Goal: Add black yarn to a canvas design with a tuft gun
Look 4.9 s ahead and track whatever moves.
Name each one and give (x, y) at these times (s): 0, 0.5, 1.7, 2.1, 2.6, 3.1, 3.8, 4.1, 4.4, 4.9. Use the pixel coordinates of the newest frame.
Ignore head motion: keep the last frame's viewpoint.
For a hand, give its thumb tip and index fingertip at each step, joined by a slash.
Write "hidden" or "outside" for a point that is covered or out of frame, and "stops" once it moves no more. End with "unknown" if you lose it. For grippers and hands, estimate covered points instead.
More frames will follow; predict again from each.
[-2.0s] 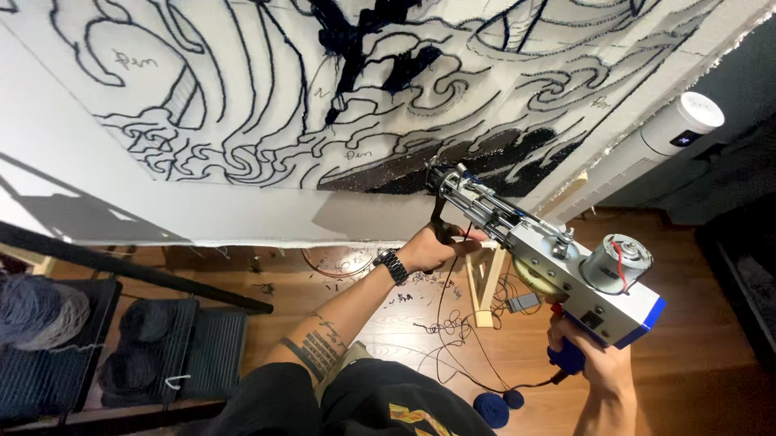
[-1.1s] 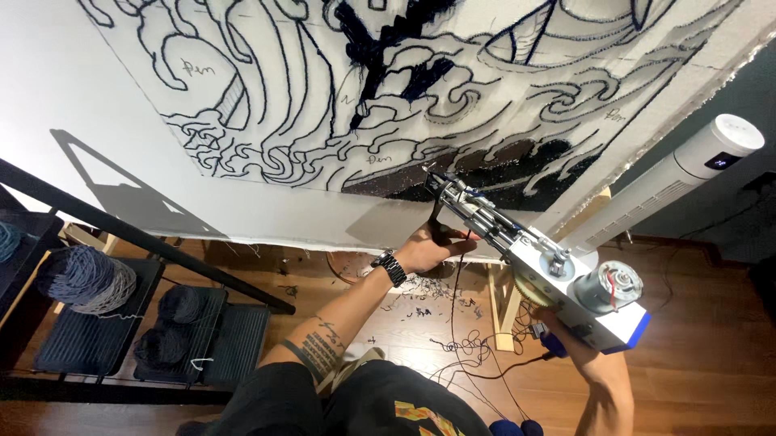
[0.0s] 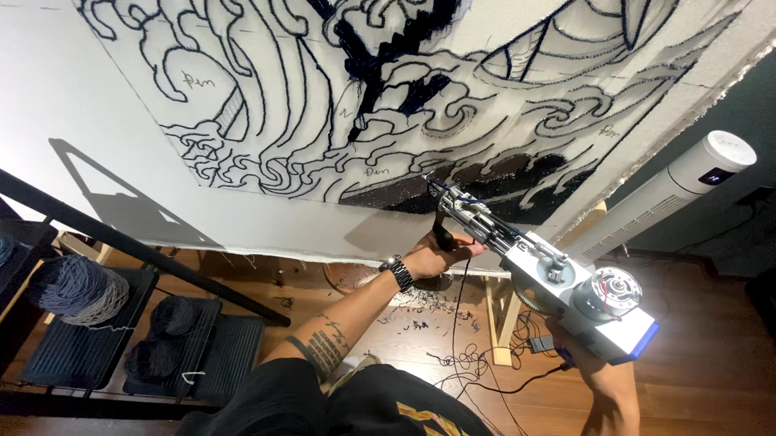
white and blue tufting gun: (549, 276) (547, 275) (550, 277) (554, 279) (553, 278) (551, 278) (543, 276) (545, 279) (555, 276) (598, 221)
left hand: (481, 250)/(481, 248) (479, 252)/(478, 248) (481, 249)/(484, 257) (483, 248)/(486, 258) (484, 250)/(485, 261) (483, 249)/(483, 260) (485, 249)/(478, 256) (482, 250)/(477, 255) (488, 243)/(482, 248) (529, 173)/(530, 177)
right hand: (552, 321)/(568, 318) (550, 319)/(565, 321) (548, 328)/(561, 331) (549, 328)/(562, 341) (550, 330)/(564, 345) (545, 329)/(548, 344) (541, 330)/(539, 343) (540, 330)/(540, 345) (549, 328)/(555, 330) (568, 275)/(577, 272)

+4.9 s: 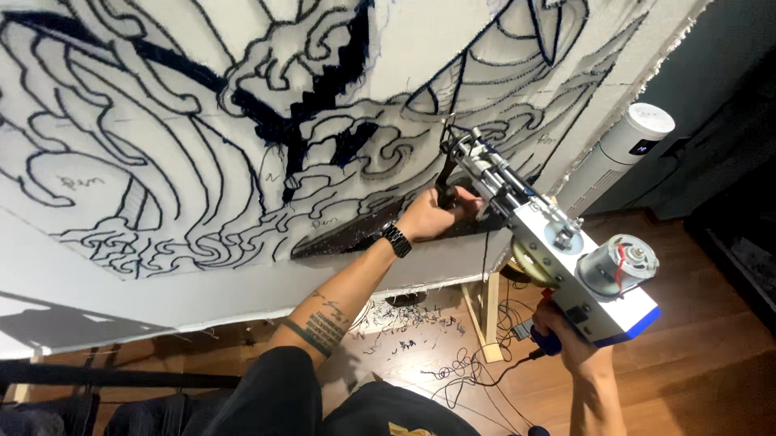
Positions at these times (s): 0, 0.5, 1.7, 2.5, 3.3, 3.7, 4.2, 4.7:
white and blue tufting gun: (558, 246) (543, 221) (508, 205) (487, 175) (487, 170) (543, 183) (565, 200) (581, 220)
left hand: (479, 205)/(481, 206) (466, 170)/(469, 183) (464, 157)/(463, 171) (417, 147)/(404, 162) (417, 138)/(407, 157) (470, 172)/(480, 159) (479, 191)/(502, 180) (498, 204)/(519, 195)
right hand: (542, 310)/(550, 305) (537, 277)/(539, 285) (522, 266)/(538, 273) (501, 241)/(513, 254) (504, 243)/(516, 244) (530, 246)/(540, 253) (555, 267)/(550, 265) (574, 286)/(573, 260)

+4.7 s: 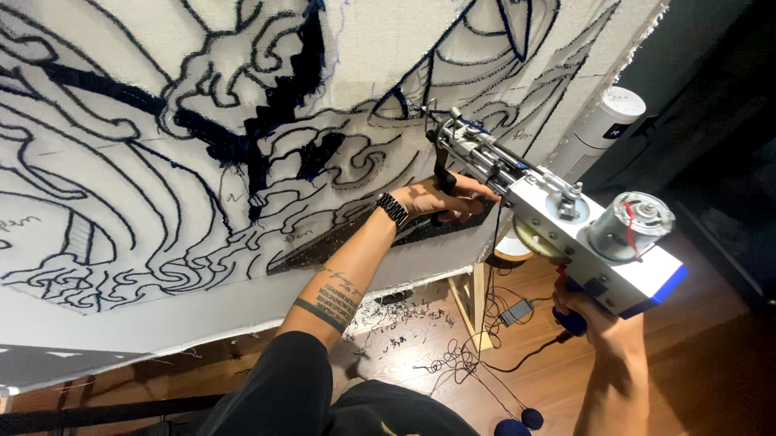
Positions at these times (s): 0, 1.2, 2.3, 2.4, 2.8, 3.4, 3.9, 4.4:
white and blue tufting gun: (564, 224) (560, 250) (611, 249) (611, 252) (605, 252) (598, 253) (593, 253) (572, 229)
left hand: (477, 211)/(499, 199) (460, 250)/(463, 260) (407, 135)/(408, 110) (407, 134)/(408, 118) (396, 106)/(396, 106) (396, 107)/(394, 105) (409, 114)/(407, 110) (441, 182)/(435, 165)
right hand: (561, 294)/(559, 266) (570, 319)/(565, 300) (608, 328)/(612, 294) (612, 330)/(614, 287) (608, 331)/(607, 294) (603, 332)/(608, 292) (601, 332)/(603, 293) (568, 308)/(570, 274)

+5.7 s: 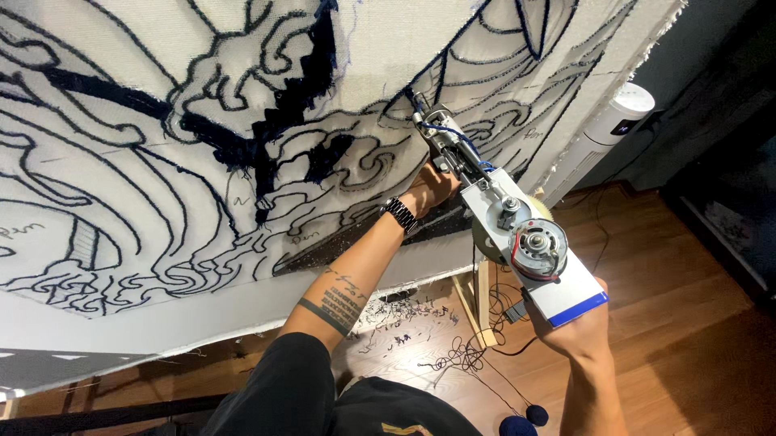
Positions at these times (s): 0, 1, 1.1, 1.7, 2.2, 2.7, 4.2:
white and blue tufting gun: (507, 216) (482, 194) (482, 193) (477, 189) (479, 188) (564, 223) (582, 247)
left hand: (452, 200)/(448, 182) (412, 150)/(396, 171) (407, 147)/(392, 169) (393, 138)/(386, 170) (397, 140)/(386, 168) (484, 201)/(492, 191) (477, 244)/(475, 245)
right hand: (528, 288)/(548, 313) (503, 267)/(518, 279) (498, 268)/(510, 278) (499, 268)/(514, 278) (501, 268)/(515, 275) (548, 294)/(549, 303) (592, 329)/(577, 292)

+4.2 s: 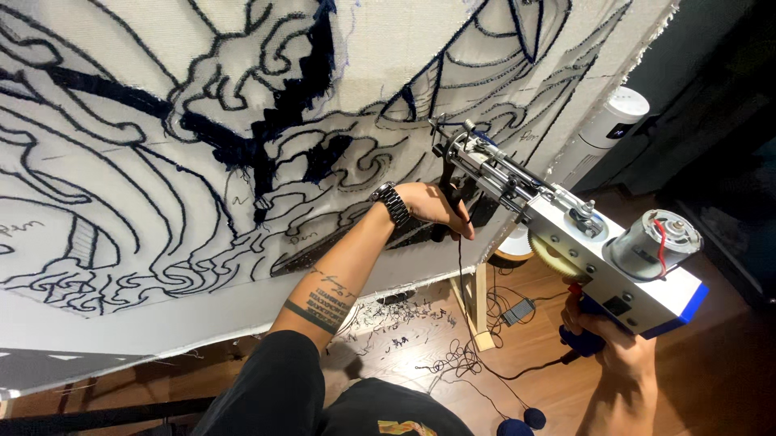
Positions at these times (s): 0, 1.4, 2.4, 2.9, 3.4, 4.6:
white and blue tufting gun: (575, 240) (509, 225) (496, 206) (480, 187) (479, 183) (565, 232)
left hand: (473, 237)/(471, 239) (433, 176)/(431, 176) (442, 178)/(433, 172) (407, 152)/(399, 175) (411, 142)/(393, 172) (483, 216)/(482, 223)
right hand: (584, 318)/(569, 284) (530, 304)/(542, 308) (508, 296)/(541, 308) (491, 264)/(515, 279) (486, 257)/(508, 271) (552, 313)/(555, 306)

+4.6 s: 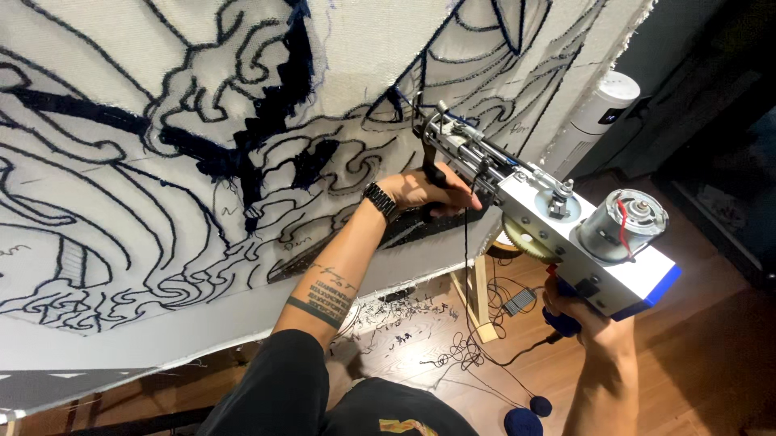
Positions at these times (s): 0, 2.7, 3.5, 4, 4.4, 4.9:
white and blue tufting gun: (555, 216) (501, 213) (471, 183) (476, 181) (534, 209) (590, 238)
left hand: (473, 205)/(473, 212) (428, 174)/(426, 171) (422, 148)/(413, 172) (420, 146)/(412, 163) (451, 184)/(451, 183) (490, 212)/(505, 214)
right hand: (546, 298)/(548, 290) (527, 290)/(549, 301) (499, 270)/(525, 275) (491, 264)/(514, 264) (537, 285)/(544, 276) (593, 318)/(586, 294)

